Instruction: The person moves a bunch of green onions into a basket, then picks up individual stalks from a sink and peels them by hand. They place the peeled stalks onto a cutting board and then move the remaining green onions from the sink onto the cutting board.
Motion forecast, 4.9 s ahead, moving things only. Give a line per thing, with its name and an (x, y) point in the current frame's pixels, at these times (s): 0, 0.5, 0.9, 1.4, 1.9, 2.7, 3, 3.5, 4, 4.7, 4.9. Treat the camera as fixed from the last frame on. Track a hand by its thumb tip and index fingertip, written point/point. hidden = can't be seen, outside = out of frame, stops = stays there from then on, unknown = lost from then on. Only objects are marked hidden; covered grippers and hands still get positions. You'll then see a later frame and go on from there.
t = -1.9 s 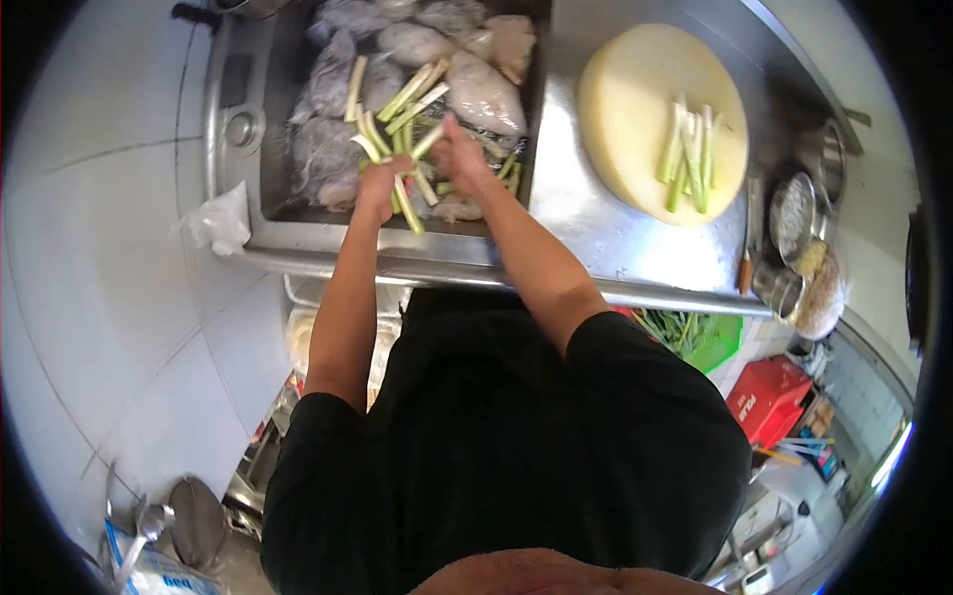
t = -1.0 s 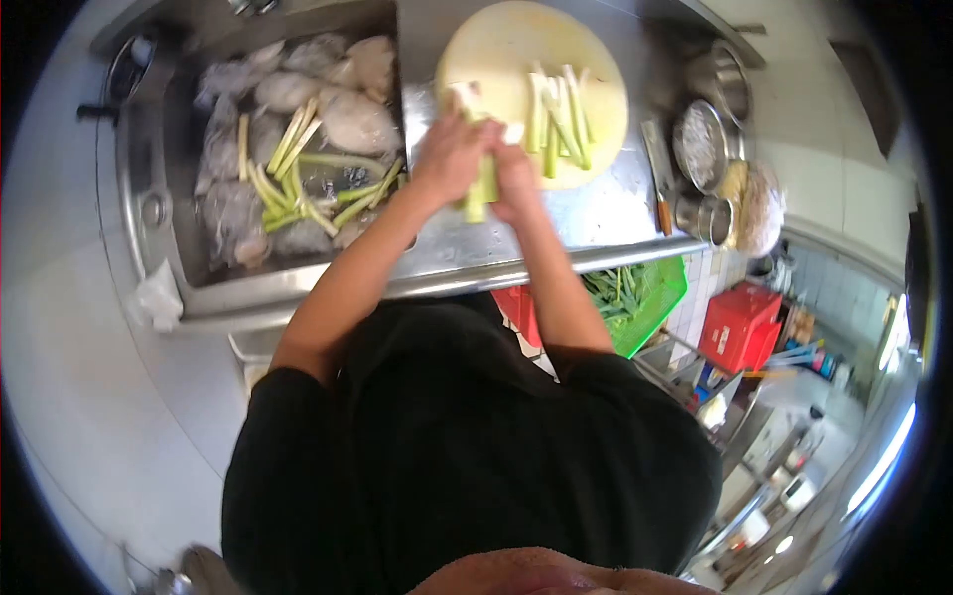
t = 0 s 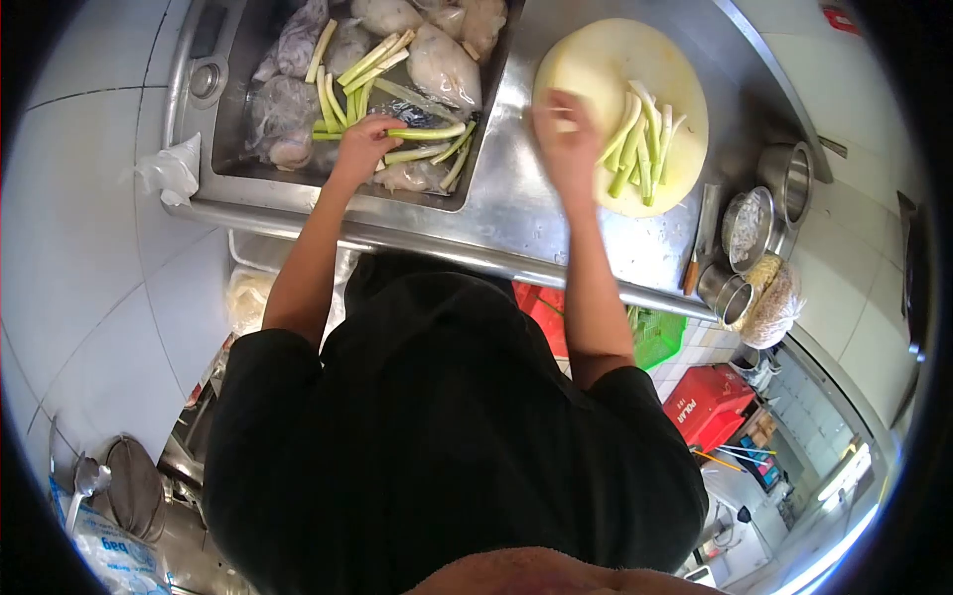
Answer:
green onion stalk: (424, 132) (372, 131) (382, 139) (387, 124) (341, 135) (347, 139) (341, 138) (336, 150) (316, 153) (346, 164) (327, 169)
thick green onion stalk: (414, 153) (414, 153) (414, 153) (414, 153) (414, 153) (414, 153) (414, 153) (414, 153) (406, 154) (378, 155) (370, 130)
left hand: (400, 143)/(404, 126) (377, 134)/(370, 114) (364, 154)/(360, 147) (345, 166)/(340, 158) (316, 165)/(311, 163) (344, 158)/(339, 139) (344, 156)/(338, 138) (326, 149)/(351, 148) (321, 141)/(327, 141) (370, 149)/(378, 168) (348, 149)/(363, 152)
right hand: (535, 110)/(545, 99) (386, 133)/(383, 129) (405, 104)/(397, 109) (427, 87)/(426, 81) (370, 96)/(376, 97) (372, 116)/(362, 107) (364, 117)/(358, 109) (365, 131)/(362, 128) (416, 152)/(413, 142) (393, 147)/(397, 141) (448, 120)/(452, 115)

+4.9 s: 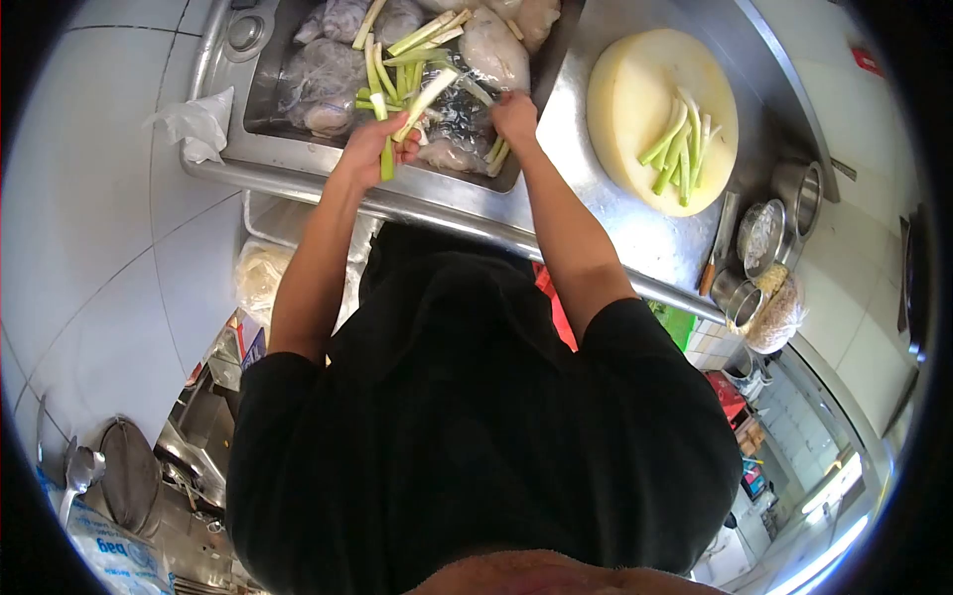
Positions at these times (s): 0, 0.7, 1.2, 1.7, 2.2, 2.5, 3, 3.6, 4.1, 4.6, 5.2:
green onion stalk: (383, 134) (380, 129) (379, 134) (380, 135) (375, 118) (384, 113) (414, 140) (390, 145) (387, 157) (361, 156) (646, 133)
thick green onion stalk: (423, 103) (426, 96) (406, 124) (409, 121) (415, 109) (426, 105) (451, 109) (421, 97) (422, 113) (363, 115) (663, 139)
left hand: (409, 115)/(422, 122) (405, 111)/(417, 100) (401, 100)/(409, 123) (404, 109)/(408, 106) (406, 96)/(406, 83) (414, 100)/(411, 87) (434, 129)/(432, 124) (414, 123)/(412, 105) (404, 123)/(415, 109) (375, 131)/(378, 116) (679, 129)/(660, 100)
right hand: (501, 103)/(504, 99) (437, 104)/(451, 87) (425, 131)/(422, 120) (419, 114)/(423, 110) (421, 105)/(419, 100) (434, 96)/(432, 101) (499, 43)/(492, 47) (451, 78)/(441, 73) (462, 85)/(460, 88) (480, 131)/(496, 123) (504, 139)/(492, 152)

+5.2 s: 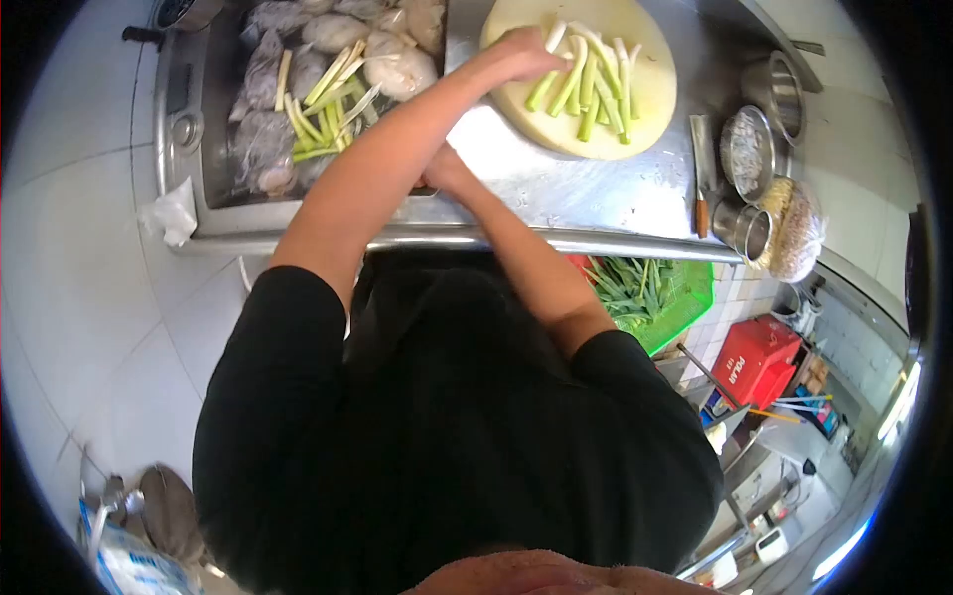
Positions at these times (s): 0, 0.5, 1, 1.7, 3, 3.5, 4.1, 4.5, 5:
yellowish green onion stalk: hidden (392, 189) (356, 151) (363, 138) (353, 144) (343, 135) (340, 123) (333, 121) (328, 127)
thin green onion stalk: hidden hidden (338, 165) (332, 128) (311, 130) (301, 137) (313, 129) (305, 134) (290, 134)
left hand: (564, 62)/(541, 44) (388, 188)/(386, 186) (345, 166)/(352, 168) (346, 132)/(358, 127) (345, 137)/(339, 124) (317, 131)/(317, 110) (333, 129)/(333, 104) (328, 131)/(331, 114) (311, 126)/(314, 116)
right hand: (406, 146)/(402, 161) (395, 194)/(402, 207) (354, 156)/(354, 152) (377, 132)/(381, 148) (349, 128)/(348, 118) (371, 104)/(360, 108) (351, 114)/(346, 112) (344, 123)/(341, 122) (337, 129)/(334, 122)

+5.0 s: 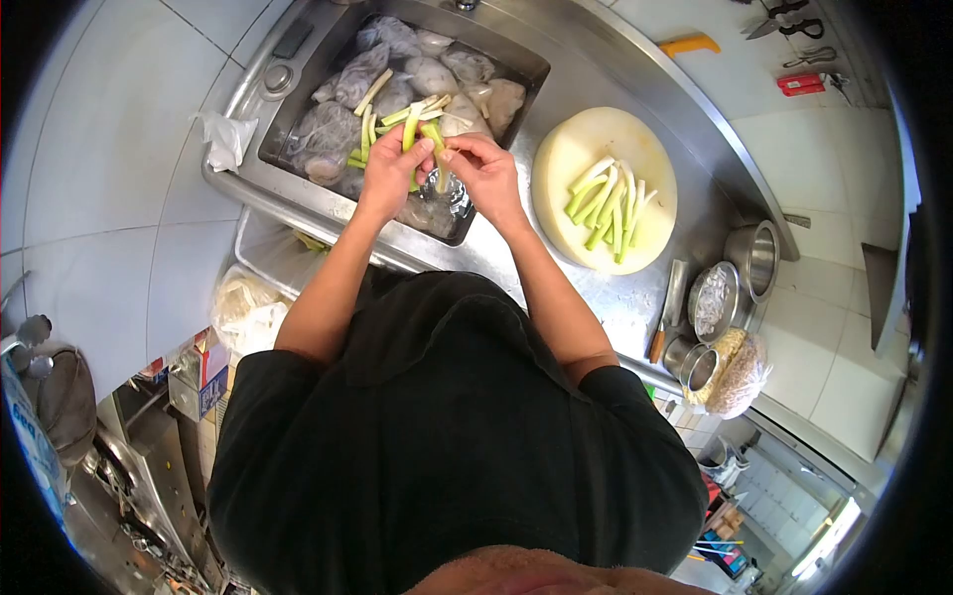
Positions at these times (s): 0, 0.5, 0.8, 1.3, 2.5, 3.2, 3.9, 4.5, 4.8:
yellowish green onion stalk: (438, 149) (435, 134) (439, 137) (441, 140) (478, 155) (439, 173) (460, 192) (457, 176) (458, 157)
thin green onion stalk: (410, 137) (401, 117) (405, 125) (411, 120) (432, 145) (399, 136) (449, 149) (438, 160) (445, 165)
left hand: (429, 140)/(433, 135) (426, 127)/(424, 122) (420, 130)/(426, 137) (425, 128)/(430, 138) (440, 146)/(451, 145) (412, 147)/(413, 150) (465, 156)/(466, 161) (452, 173)/(442, 176) (440, 179)/(431, 182)
right hand: (447, 154)/(444, 148) (446, 158)/(441, 160) (443, 162)/(449, 156) (441, 168)/(447, 165) (490, 157)/(486, 147) (449, 196)/(450, 207) (467, 173)/(456, 197) (453, 194)/(454, 196) (439, 165)/(441, 173)

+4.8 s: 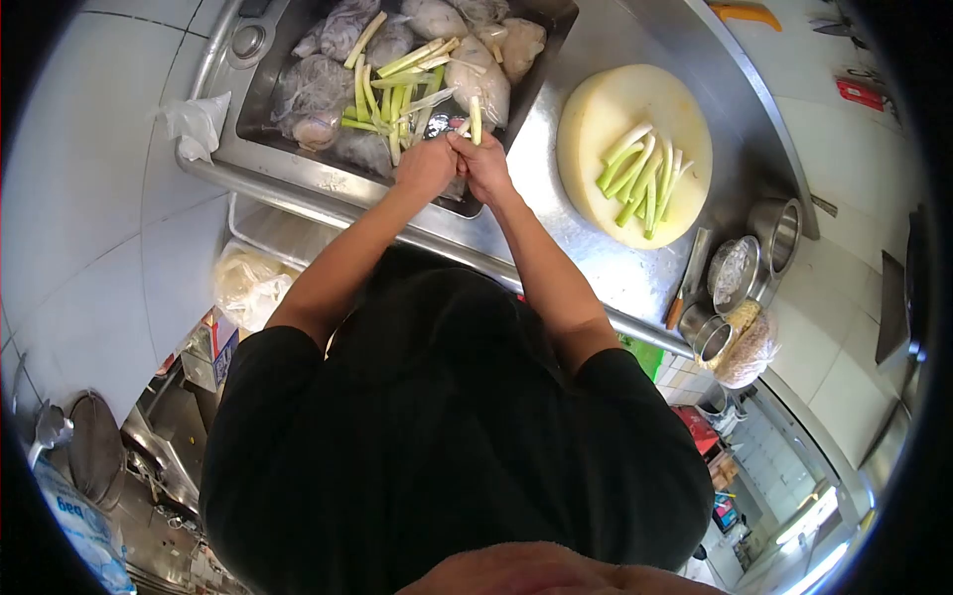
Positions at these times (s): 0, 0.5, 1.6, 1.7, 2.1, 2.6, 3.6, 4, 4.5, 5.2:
yellowish green onion stalk: (475, 122) (494, 143) (672, 167) (669, 166) (674, 183) stops
thin green onion stalk: (459, 131) (455, 140) (663, 165) (656, 159) (652, 175) hidden hidden hidden hidden hidden
pale green onion stalk: hidden hidden hidden hidden (369, 128) (384, 96) (354, 118) (381, 125) (389, 139) (381, 139)
left hand: (453, 145)/(441, 147) (458, 147)/(449, 163) (397, 89)/(396, 87) (365, 89)/(362, 88) (363, 101)/(366, 106) (391, 93)/(391, 101) (339, 142)/(345, 124) (367, 155)/(374, 130) (367, 173)/(372, 145) (363, 174)/(370, 154)
right hand: (452, 131)/(454, 140) (480, 132)/(462, 148) (651, 174)/(673, 165) (652, 172)/(675, 165) (472, 117)/(474, 107) (399, 120)/(407, 112) (479, 119)/(483, 117) (401, 111)/(401, 90) (418, 109)/(410, 102) (395, 121)/(386, 110)

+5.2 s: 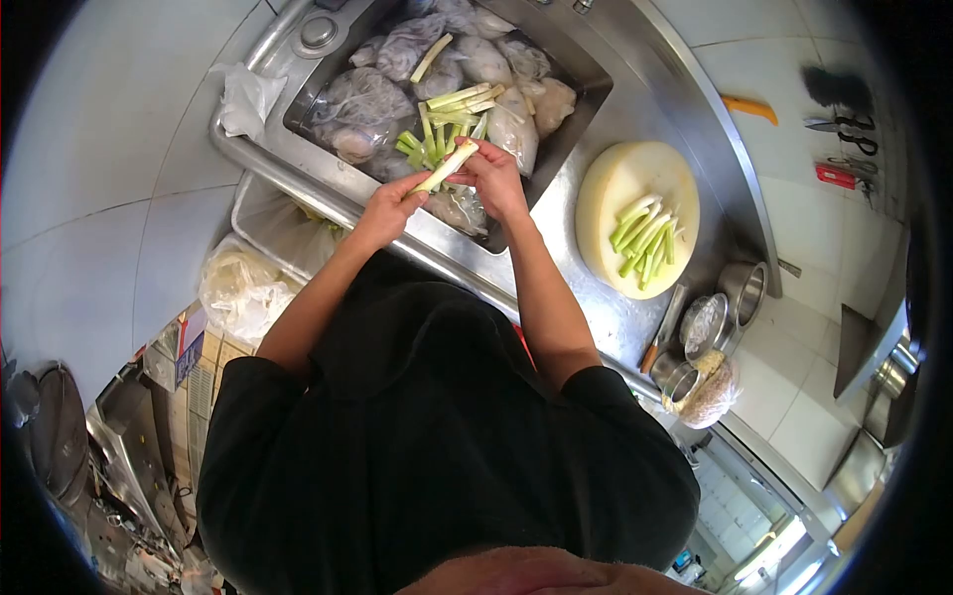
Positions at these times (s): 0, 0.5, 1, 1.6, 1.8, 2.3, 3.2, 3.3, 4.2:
pale green onion stalk: (447, 167) (449, 167) (355, 135) (429, 131) (441, 151) (457, 136) (443, 152) (443, 154) (447, 168)
green onion stalk: hidden hidden (463, 173) (434, 159) (443, 166) (447, 165) (455, 165) (457, 160) (459, 148)
left hand: (425, 196)/(430, 178) (431, 196)/(436, 178) (352, 147)/(362, 139) (434, 149)/(423, 142) (440, 168)/(433, 158) (449, 150)/(440, 146) (454, 173)/(455, 167) (450, 175)/(451, 167) (435, 178)/(439, 166)
right hand: (466, 154)/(456, 142) (464, 157)/(458, 153) (471, 166)/(475, 157) (433, 137)/(419, 137) (444, 135)/(429, 138) (448, 139)/(437, 135) (475, 134)/(460, 136) (476, 136)/(464, 133) (476, 155)/(468, 145)

